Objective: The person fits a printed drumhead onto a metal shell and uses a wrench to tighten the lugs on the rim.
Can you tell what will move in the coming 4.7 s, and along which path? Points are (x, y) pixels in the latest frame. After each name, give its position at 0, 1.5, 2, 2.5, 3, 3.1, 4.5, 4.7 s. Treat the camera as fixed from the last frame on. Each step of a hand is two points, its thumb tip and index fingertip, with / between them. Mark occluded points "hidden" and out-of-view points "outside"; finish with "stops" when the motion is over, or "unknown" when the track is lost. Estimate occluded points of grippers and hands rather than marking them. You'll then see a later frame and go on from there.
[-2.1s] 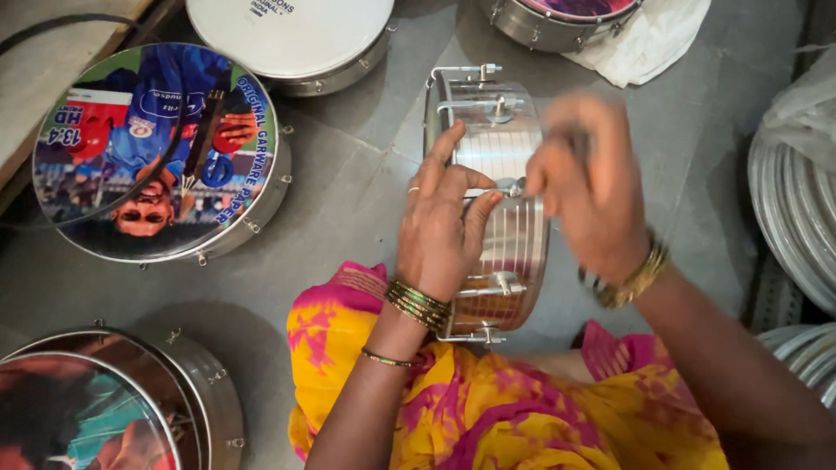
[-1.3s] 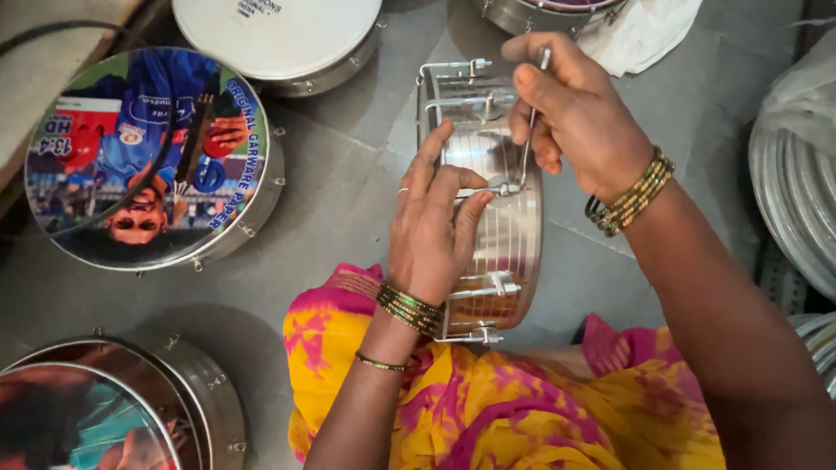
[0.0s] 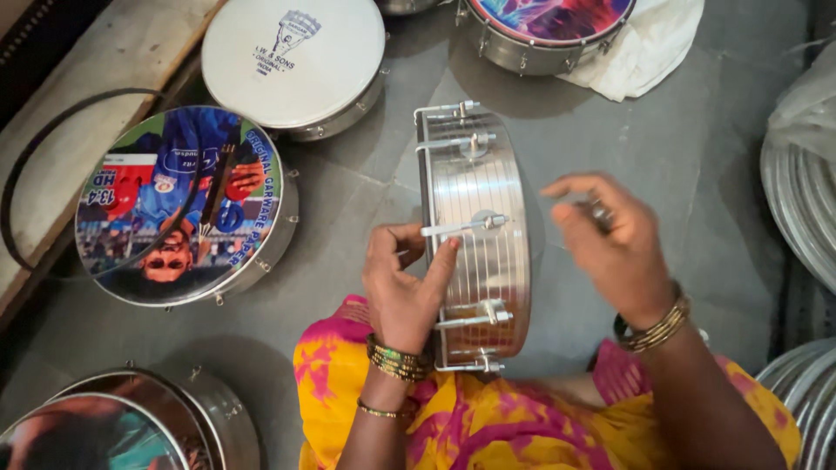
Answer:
small steel wrench: (600, 213) (536, 263) (545, 291) (529, 240) (537, 244) (528, 242) (536, 244) (542, 247)
left hand: (454, 241)/(420, 234) (423, 240)/(422, 242) (454, 246)/(426, 222) (427, 234)/(422, 227) stops
right hand: (560, 211)/(549, 198) (518, 241)/(507, 210) (536, 274)/(506, 224) (506, 231)/(512, 208) (508, 236)/(505, 200) (503, 230)/(499, 204) (505, 232)/(503, 210) (508, 235)/(513, 202)

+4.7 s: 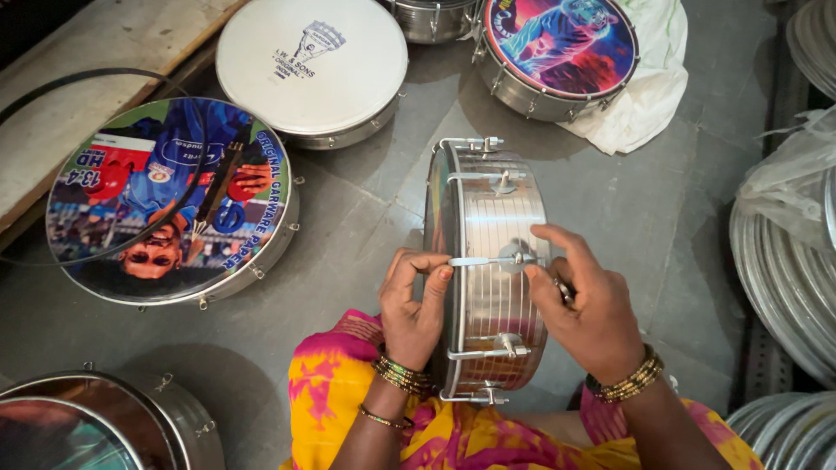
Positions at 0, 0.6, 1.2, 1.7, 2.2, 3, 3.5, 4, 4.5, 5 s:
steel drum shell with printed drumhead: (487, 268) (488, 267) (487, 268) (486, 267) (488, 266) (502, 278) (513, 289) (511, 293) (509, 305) (510, 300)
small steel wrench: (563, 290) (568, 301) (563, 286) (556, 288) (560, 293) (569, 281) (569, 280) (572, 283) (568, 266) (574, 271)
metal hook bolt: (486, 261) (485, 259) (487, 263) (489, 261) (489, 258) (497, 261) (505, 262) (502, 265) (502, 257) (511, 258)
left hand: (445, 266)/(441, 262) (445, 266)/(439, 264) (462, 274)/(451, 257) (459, 271)/(453, 253) (455, 267)/(452, 253) (467, 274)/(468, 249) (504, 281)/(502, 255) (503, 274)/(502, 258) (504, 271)/(476, 241) (516, 268)/(465, 242)
right hand: (530, 275)/(537, 243) (534, 282)/(537, 246) (533, 271)/(531, 241) (536, 278)/(537, 232) (538, 273)/(536, 230) (538, 268)/(533, 246) (538, 273)/(536, 258) (541, 271)/(532, 252) (537, 269)/(535, 248) (551, 270)/(555, 248)

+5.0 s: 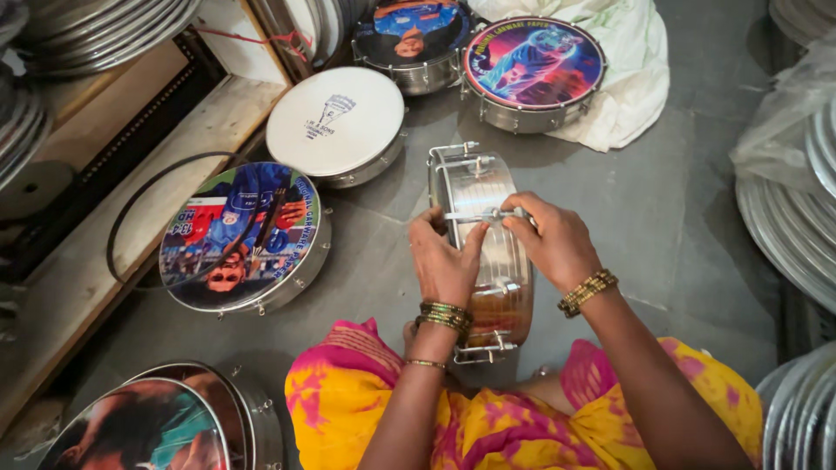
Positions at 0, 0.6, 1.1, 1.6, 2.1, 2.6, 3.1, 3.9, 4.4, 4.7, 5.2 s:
steel drum shell with printed drumhead: (483, 252) (475, 232) (474, 227) (474, 228) (473, 229) (476, 224) (478, 216) (472, 215) (472, 214) (464, 218) (468, 231)
small steel wrench: (526, 218) (525, 220) (529, 225) (528, 224) (535, 228) (527, 226) (539, 216) (565, 197) (560, 196) (558, 195) hidden
metal hook bolt: (475, 217) (466, 219) (468, 231) (468, 233) (467, 234) (469, 229) (479, 225) (519, 199) hidden hidden hidden
left hand: (484, 225)/(439, 210) (457, 230)/(431, 218) (443, 238)/(437, 236) (443, 242)/(437, 234) (439, 242)/(430, 233) (446, 238)/(436, 228) (461, 232)/(451, 218) (453, 235)/(450, 220) (460, 236)/(455, 216) (442, 223)/(434, 183) (447, 175)/(446, 153)
right hand: (507, 219)/(508, 202) (500, 219)/(499, 198) (501, 223)/(496, 202) (500, 223)/(496, 200) (504, 226)/(504, 200) (502, 222)/(496, 199) (510, 221)/(504, 207) (539, 188)/(535, 177) (499, 215)/(480, 204) (552, 198)/(549, 182) (546, 267)/(543, 257)

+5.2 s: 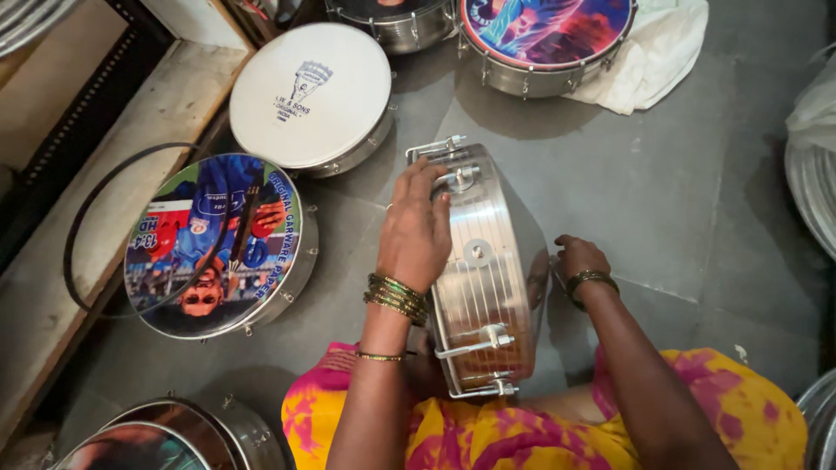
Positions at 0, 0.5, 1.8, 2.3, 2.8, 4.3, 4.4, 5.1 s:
steel drum shell with printed drumhead: (474, 268) (477, 286) (474, 274) (465, 273) (461, 270) (485, 269) (482, 264) (481, 258)
small steel wrench: hidden hidden (625, 222) (495, 215) (488, 221) (557, 192) (539, 179) (504, 176)
left hand: (443, 197)/(441, 169) (435, 227)/(429, 199) (469, 262)/(461, 250) (466, 261)/(458, 246) (472, 264)/(461, 252) (485, 244)/(471, 235) stops
right hand: (562, 256)/(558, 244) (523, 294)/(512, 311) (676, 154)/(640, 152) (498, 118)/(480, 131) (467, 142)/(460, 150) (578, 175)/(582, 150) (541, 150)/(539, 122) (482, 152)/(473, 144)

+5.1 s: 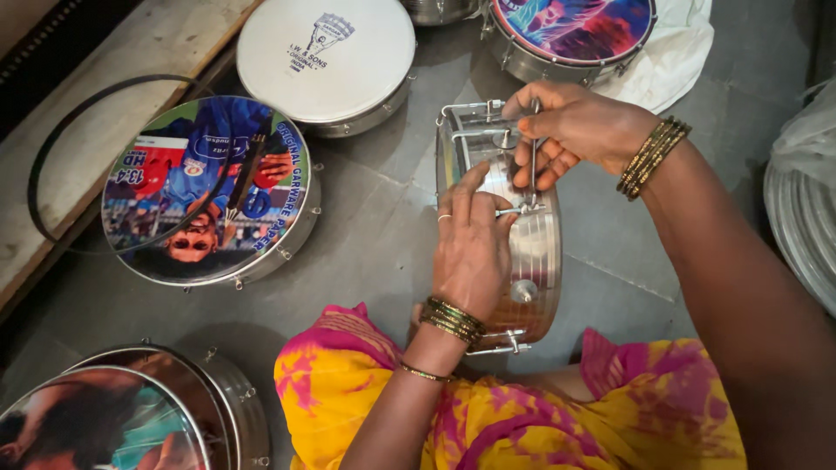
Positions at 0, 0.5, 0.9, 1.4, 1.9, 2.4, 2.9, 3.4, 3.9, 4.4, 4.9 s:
small steel wrench: (534, 153) (542, 180) (575, 290) (545, 149) (535, 165) (613, 205) (532, 151) (547, 153) (564, 156) (531, 156) hidden
right hand: (520, 126)/(507, 120) (544, 156)/(538, 131) (573, 273)/(582, 277) (543, 119)/(533, 105) (526, 142)/(518, 124) (610, 201)/(617, 180) (519, 124)/(504, 115) (526, 236)/(525, 223) (571, 130)/(565, 93) (521, 130)/(508, 117) (577, 266)/(581, 253)

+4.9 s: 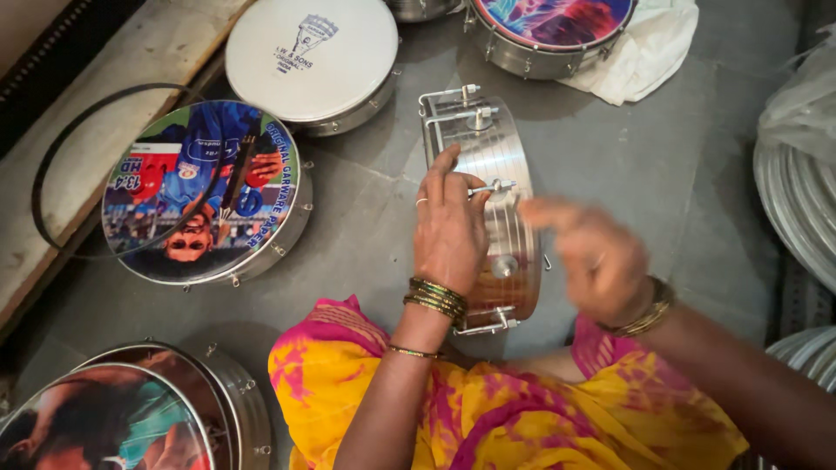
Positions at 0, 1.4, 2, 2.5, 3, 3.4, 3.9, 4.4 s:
small steel wrench: hidden (545, 115) (508, 147) (526, 142) (549, 136) (500, 135) hidden hidden
right hand: (554, 226)/(556, 212) (552, 79)/(550, 53) (487, 99)/(486, 96) (506, 157)/(507, 132) (559, 114)/(557, 80) (485, 108)/(472, 91) (532, 244)/(540, 236) (531, 257)/(511, 210)

